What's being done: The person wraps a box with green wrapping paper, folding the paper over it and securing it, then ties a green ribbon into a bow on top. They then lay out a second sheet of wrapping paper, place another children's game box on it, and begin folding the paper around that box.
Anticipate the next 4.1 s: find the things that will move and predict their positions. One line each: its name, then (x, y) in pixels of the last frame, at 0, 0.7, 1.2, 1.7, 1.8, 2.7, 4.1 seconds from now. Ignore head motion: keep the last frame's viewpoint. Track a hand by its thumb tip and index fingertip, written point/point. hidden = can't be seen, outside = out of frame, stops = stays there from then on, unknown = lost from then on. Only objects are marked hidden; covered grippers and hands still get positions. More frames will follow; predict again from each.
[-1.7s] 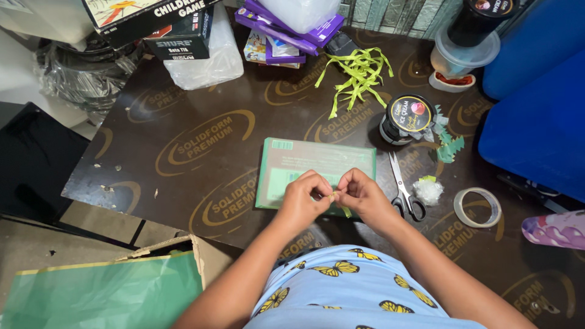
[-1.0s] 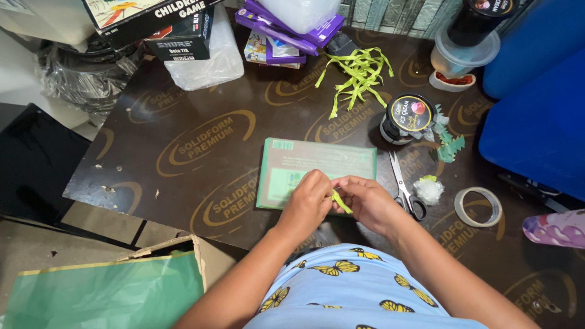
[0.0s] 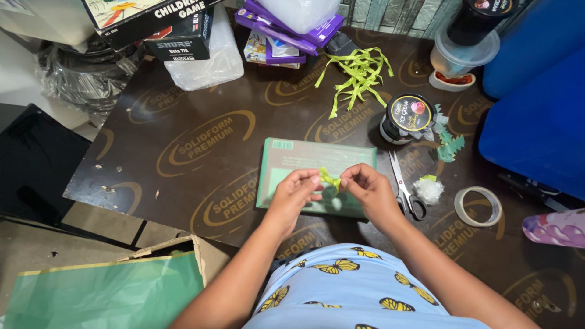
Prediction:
left hand: (316, 179)/(318, 173) (322, 183)/(321, 180) (320, 182)/(320, 179) (331, 189)/(330, 179) (331, 188)/(330, 182) (326, 185)/(323, 179) (315, 175)/(316, 179)
right hand: (344, 181)/(343, 179) (341, 181)/(340, 183) (344, 180)/(344, 181) (337, 188)/(336, 181) (337, 188)/(336, 180) (335, 189)/(336, 180) (341, 180)/(341, 181)

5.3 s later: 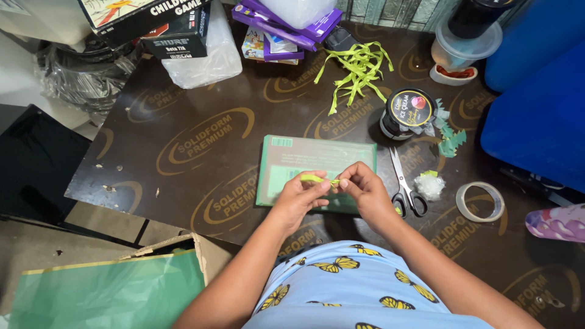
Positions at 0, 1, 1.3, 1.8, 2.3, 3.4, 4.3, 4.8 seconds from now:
left hand: (324, 183)/(325, 175) (318, 175)/(322, 177) (325, 180)/(329, 180) (325, 187)/(327, 188) (326, 188)/(324, 183) stops
right hand: (341, 181)/(342, 181) (337, 194)/(341, 176) (336, 188)/(335, 179) (333, 187)/(334, 181) (336, 188)/(336, 184) (342, 180)/(341, 182) (336, 188)/(339, 181) (336, 192)/(341, 181)

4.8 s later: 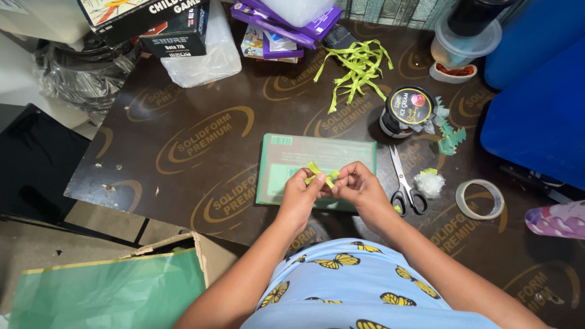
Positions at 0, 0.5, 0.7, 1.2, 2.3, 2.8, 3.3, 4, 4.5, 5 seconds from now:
lime green ribbon bow: (321, 176) (320, 176) (325, 180) (326, 184) (328, 181) (335, 184) (334, 184) (321, 177) stops
left hand: (322, 174)/(324, 177) (320, 173)/(321, 174) (326, 178)/(325, 178) (315, 174)/(318, 179) (325, 187)/(316, 174) (324, 188)/(311, 173) (326, 193)/(320, 179) (324, 182)/(325, 174) (323, 177)/(324, 173) (322, 176)/(323, 172)
right hand: (335, 189)/(340, 178) (337, 189)/(337, 178) (335, 183)/(337, 181) (335, 185)/(339, 187) (330, 192)/(332, 181) (335, 188)/(342, 174) (335, 189)/(341, 173) (340, 181)/(339, 181) (332, 190)/(333, 195) (331, 196)/(332, 199)

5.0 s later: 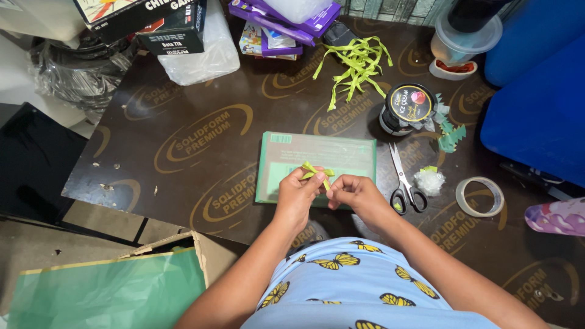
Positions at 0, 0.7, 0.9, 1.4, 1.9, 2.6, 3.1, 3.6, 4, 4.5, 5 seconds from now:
lime green ribbon bow: (320, 174) (329, 182) (326, 183) (328, 183) (326, 184) (321, 173) (318, 171) (317, 168) (315, 169) (321, 172) (314, 170)
left hand: (321, 174)/(322, 170) (321, 173)/(326, 177) (317, 171)/(323, 178) (315, 173)/(319, 179) (317, 178)/(315, 179) (314, 164)/(308, 165) (315, 165)/(308, 166) (314, 167)/(307, 163) (306, 166)/(300, 157) (311, 188)/(312, 168) (293, 183)/(280, 158)
right hand: (330, 194)/(331, 197) (335, 182)/(338, 184) (335, 184)/(337, 186) (337, 185)/(342, 186) (336, 185)/(341, 187) (334, 191)/(328, 171) (331, 190)/(321, 170) (334, 191)/(318, 170) (335, 193)/(324, 172) (324, 198)/(319, 170) (344, 190)/(346, 171)

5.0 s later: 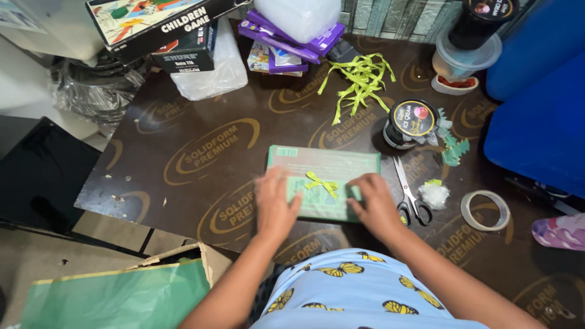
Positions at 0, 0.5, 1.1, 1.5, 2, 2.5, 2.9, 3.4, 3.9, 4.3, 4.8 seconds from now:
box wrapped in green paper: (323, 184) (318, 183) (112, 226) (5, 235) (70, 257) stops
green wrapping paper sheet with gold edge: (117, 299) (117, 299) (117, 299) (117, 299) (117, 299) (117, 299) outside outside (156, 219) (254, 174) (270, 197)
left hand: (298, 195)/(287, 170) (270, 194)/(263, 184) (144, 253)/(132, 247) (102, 252)/(88, 249) (114, 243)/(95, 239) outside outside outside (230, 322)/(236, 299) (274, 257)/(291, 241) (265, 277)/(261, 260)
right hand: (349, 202)/(351, 184) (354, 204)/(370, 187) (221, 192)/(221, 168) (167, 179)/(161, 156) (154, 192)/(146, 170) (175, 291)/(165, 276) outside/(165, 317) outside/(144, 306) (233, 232)/(216, 242) (311, 205)/(301, 174) (326, 172)/(323, 146)

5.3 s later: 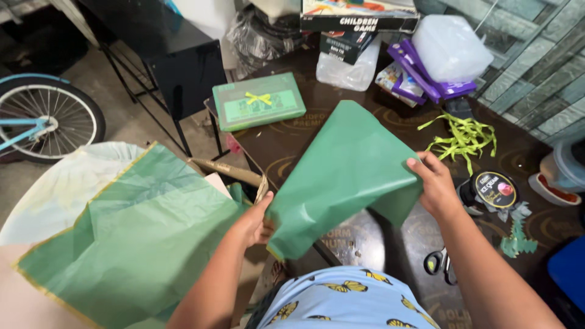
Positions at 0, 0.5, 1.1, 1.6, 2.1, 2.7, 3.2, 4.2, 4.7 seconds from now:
green wrapping paper sheet with gold edge: (346, 174) (360, 147) (347, 146) (344, 143) (344, 153) (339, 163) (341, 167) (347, 158) (346, 158)
left hand: (271, 195)/(279, 218) (288, 131)/(280, 97) (278, 181)/(262, 166) (272, 177)/(256, 156) (264, 168)/(265, 159) (276, 194)/(267, 169) (326, 260)/(332, 240) (281, 223)/(290, 217) (276, 210)/(266, 202)
right hand: (411, 161)/(411, 160) (436, 169)/(442, 148) (412, 176)/(423, 178) (433, 179)/(431, 170) (421, 190)/(438, 173) (372, 244)/(371, 221) (367, 238)/(369, 233) (400, 233)/(400, 223) (406, 222)/(413, 218)

